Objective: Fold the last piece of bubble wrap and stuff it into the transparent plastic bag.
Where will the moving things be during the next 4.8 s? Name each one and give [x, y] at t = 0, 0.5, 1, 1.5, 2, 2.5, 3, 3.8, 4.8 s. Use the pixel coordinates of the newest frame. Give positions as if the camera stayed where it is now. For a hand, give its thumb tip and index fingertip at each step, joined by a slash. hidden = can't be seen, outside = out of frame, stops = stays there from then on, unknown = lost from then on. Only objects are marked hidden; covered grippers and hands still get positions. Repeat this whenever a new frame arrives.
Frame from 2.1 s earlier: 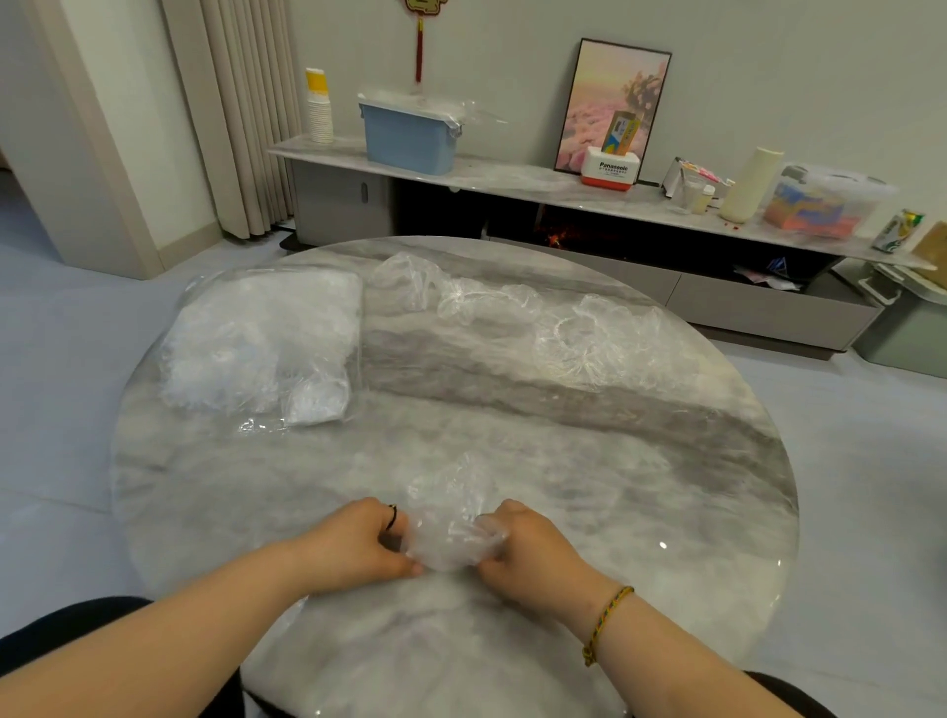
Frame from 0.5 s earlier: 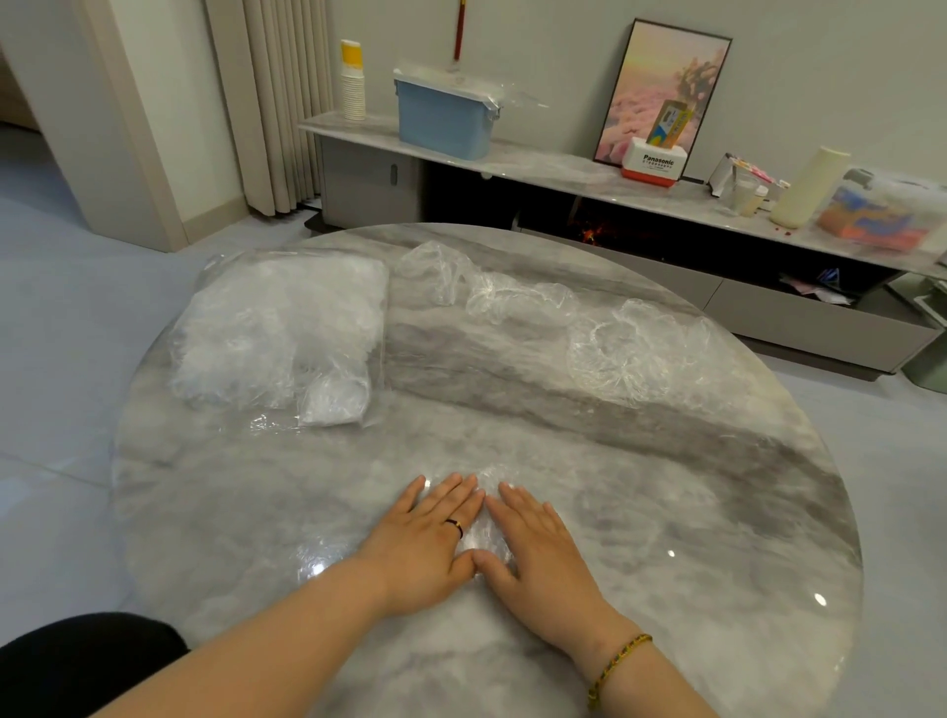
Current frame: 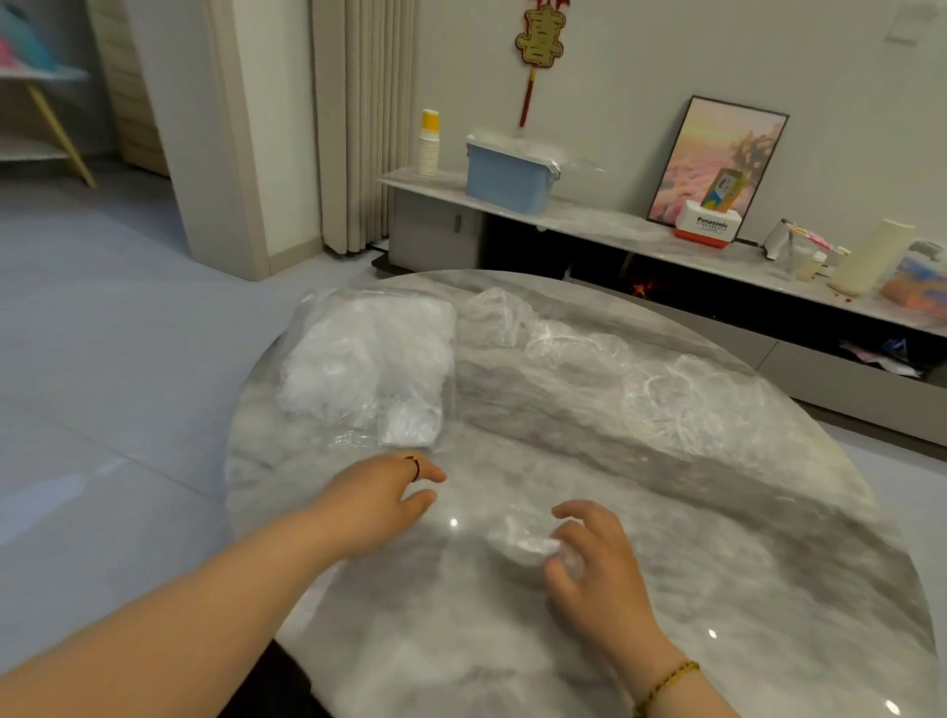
clear elastic plastic cover: [530, 539] [362, 468] [357, 372] [359, 337] hidden hidden hidden hidden hidden
clear elastic plastic cover: [673, 406] [673, 406] [673, 406] [673, 406] [673, 406] [673, 406] [673, 406] [603, 456] [519, 532]
left hand: [437, 478]/[450, 459] [265, 397]/[256, 348] [271, 413]/[258, 364] [256, 426]/[256, 359] [274, 430]/[280, 362] [327, 428]/[347, 404] [463, 534]/[460, 535] [508, 521]/[516, 449] [479, 506]/[456, 552]
right hand: [549, 552]/[539, 560] [387, 441]/[377, 442] [368, 363]/[374, 351] [376, 340]/[361, 325] [349, 353]/[372, 339] [389, 376]/[391, 341] [647, 454]/[649, 419] [578, 504]/[578, 516] [564, 561]/[569, 573]

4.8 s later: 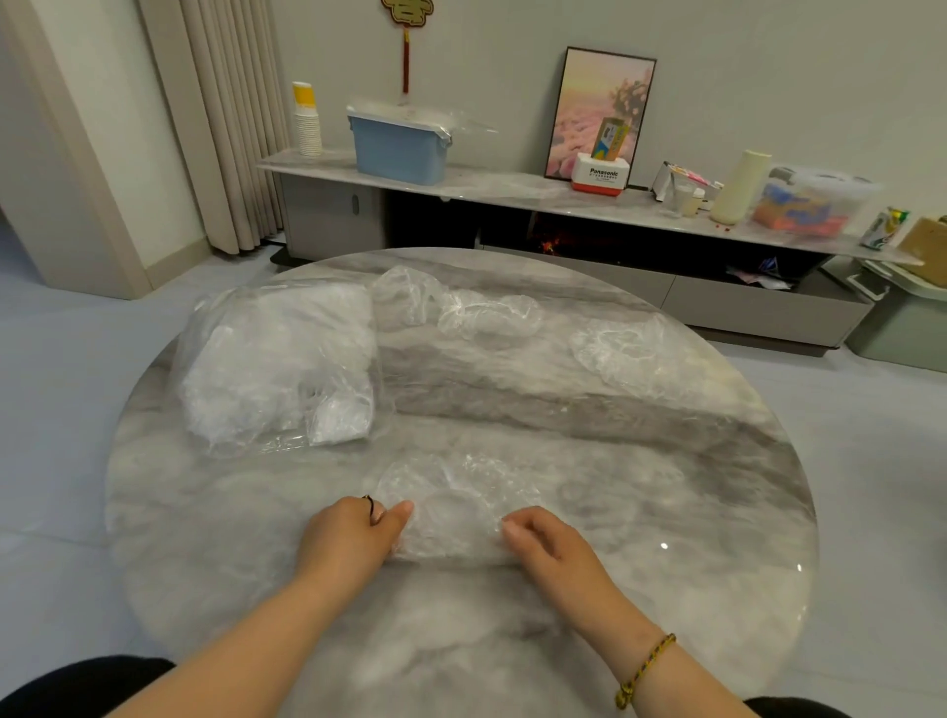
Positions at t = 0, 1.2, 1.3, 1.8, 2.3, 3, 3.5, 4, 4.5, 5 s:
clear elastic plastic cover: [451, 506] [474, 524] [477, 534] [478, 516] [497, 534] [472, 523] [490, 524] [454, 540] [463, 508] [501, 458]
left hand: [403, 491]/[385, 544] [489, 599]/[476, 492] [478, 603]/[480, 500] [435, 510]/[455, 515] [484, 522]/[498, 496] [489, 548]/[465, 474] [468, 495]/[462, 468] [465, 516]/[456, 504] [477, 482]/[462, 484] [484, 485]/[489, 475]
right hand: [491, 526]/[496, 537] [477, 577]/[471, 497] [504, 575]/[479, 502] [518, 517]/[507, 523] [512, 507]/[507, 487] [485, 506]/[481, 537] [530, 499]/[551, 461] [525, 478]/[548, 439] [484, 506]/[490, 495] [498, 498]/[495, 477]

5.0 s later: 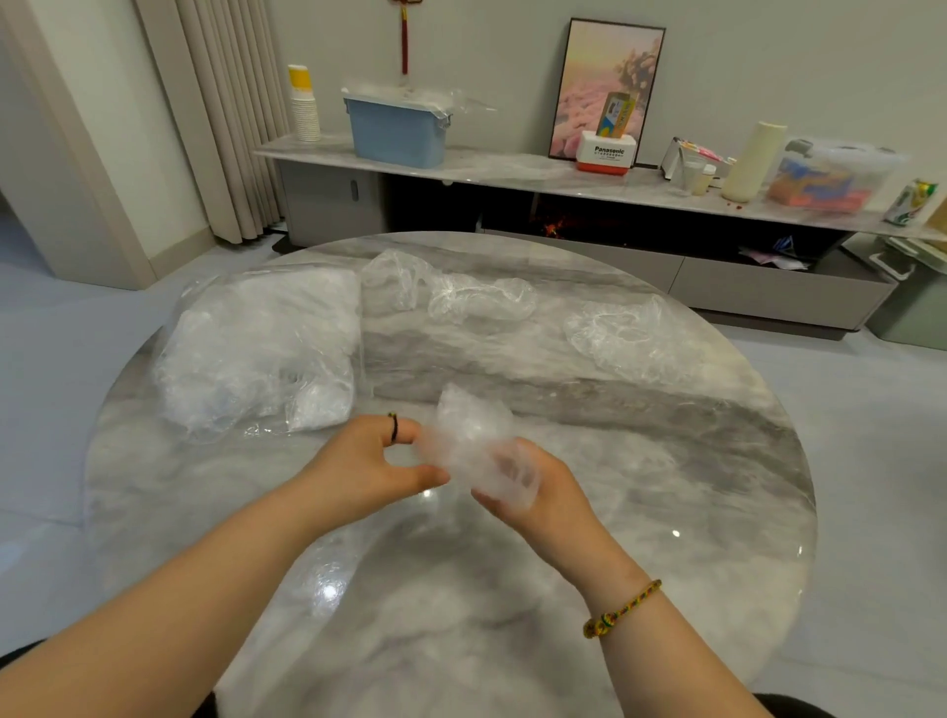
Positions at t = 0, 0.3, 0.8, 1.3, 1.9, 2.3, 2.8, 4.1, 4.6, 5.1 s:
clear elastic plastic cover: [476, 444] [447, 523] [462, 489] [459, 495] [465, 497] [432, 491] [304, 439] [284, 348] hidden hidden
left hand: [452, 472]/[453, 461] [431, 554]/[397, 565] [460, 511]/[467, 499] [469, 509]/[451, 499] [454, 542]/[469, 466] [419, 486]/[414, 496] [165, 412]/[165, 397] [158, 445]/[165, 397] [219, 393]/[239, 362] [249, 427]/[273, 390]
right hand: [466, 485]/[463, 464] [452, 549]/[473, 566] [475, 487]/[489, 476] [466, 471]/[468, 480] [493, 512]/[466, 490] [421, 487]/[438, 469] [312, 430]/[304, 430] [267, 353]/[289, 352] [265, 374]/[286, 336] [341, 366]/[327, 339]

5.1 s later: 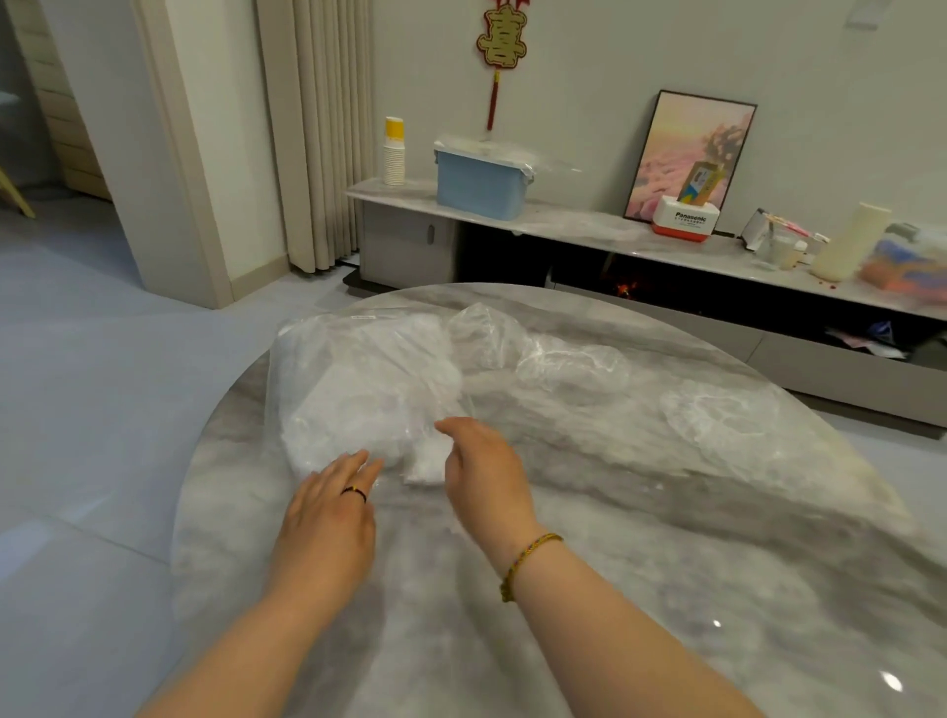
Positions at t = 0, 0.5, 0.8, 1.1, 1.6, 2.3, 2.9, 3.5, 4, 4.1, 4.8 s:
clear elastic plastic cover: [731, 426] [731, 426] [720, 426] [674, 415] [602, 594] [542, 645] [537, 640] [529, 642] [543, 650] [550, 654] [540, 649]
left hand: [354, 498]/[379, 457] [512, 559]/[497, 577] [513, 557]/[507, 539] [514, 558]/[507, 541] [581, 689]/[568, 563] [493, 708]/outside [482, 664]/[479, 632] [541, 679]/[498, 695] outside/[547, 668] outside/[555, 669] [481, 603]/[486, 598]
right hand: [457, 442]/[440, 408] [721, 489]/[735, 451] [712, 451]/[718, 430] [705, 429]/[696, 432] [587, 684]/[585, 713] outside/[594, 681] [617, 669]/[641, 710] [548, 689]/[530, 716] [614, 655]/[587, 636] [623, 647]/[597, 630] [630, 641]/[653, 699]

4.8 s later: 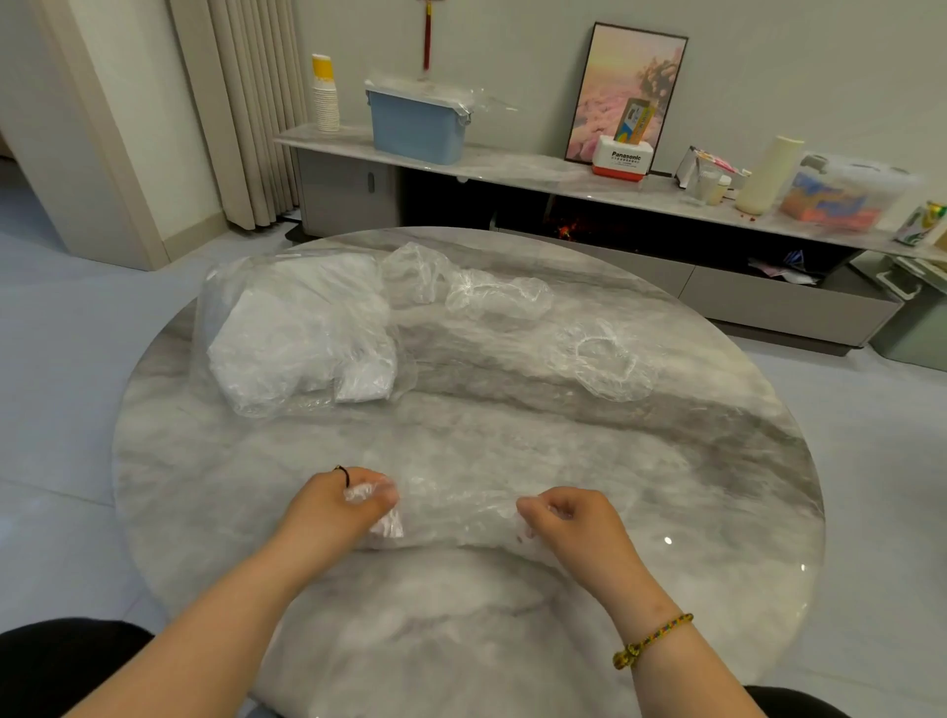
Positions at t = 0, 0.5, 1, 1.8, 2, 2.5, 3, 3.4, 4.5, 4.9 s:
clear elastic plastic cover: [451, 518] [481, 542] [445, 524] [459, 520] [491, 529] [438, 506] [474, 419] [455, 442] [450, 517] [449, 516]
left hand: [393, 480]/[396, 475] [463, 480]/[459, 486] [439, 490]/[424, 448] [447, 499]/[437, 443] [461, 515]/[464, 456] [460, 468]/[440, 475] [445, 421]/[449, 417] [435, 480]/[435, 484] [442, 523]/[422, 526] [444, 527]/[420, 522]
right hand: [518, 498]/[529, 533] [504, 501]/[506, 510] [462, 520]/[462, 485] [468, 516]/[486, 456] [524, 508]/[540, 468] [545, 439]/[565, 431] [484, 438]/[481, 435] [459, 481]/[484, 490] [463, 513]/[455, 460] [467, 480]/[452, 506]

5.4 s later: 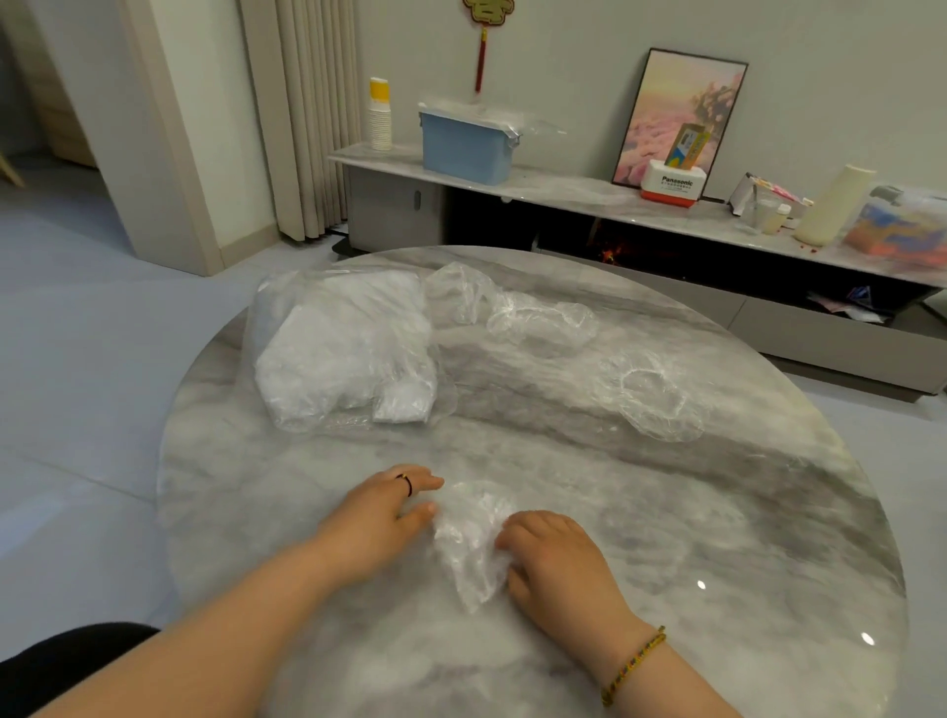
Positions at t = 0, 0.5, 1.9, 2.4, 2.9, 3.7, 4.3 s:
clear elastic plastic cover: [473, 536] [358, 433] hidden hidden hidden hidden hidden
clear elastic plastic cover: [651, 394] [651, 394] [651, 394] [651, 394] [651, 394] [487, 506] [486, 520]
left hand: [438, 491]/[446, 461] [260, 407]/[257, 380] [222, 438]/[219, 377] [228, 403]/[212, 357] [422, 508]/[431, 479] [447, 634]/[469, 586] [429, 502]/[424, 523]
right hand: [515, 576]/[493, 577] [401, 419]/[383, 417] [261, 342]/[248, 314] [284, 359]/[265, 349] [639, 439]/[637, 405] [521, 598]/[511, 577] [541, 537]/[551, 560]

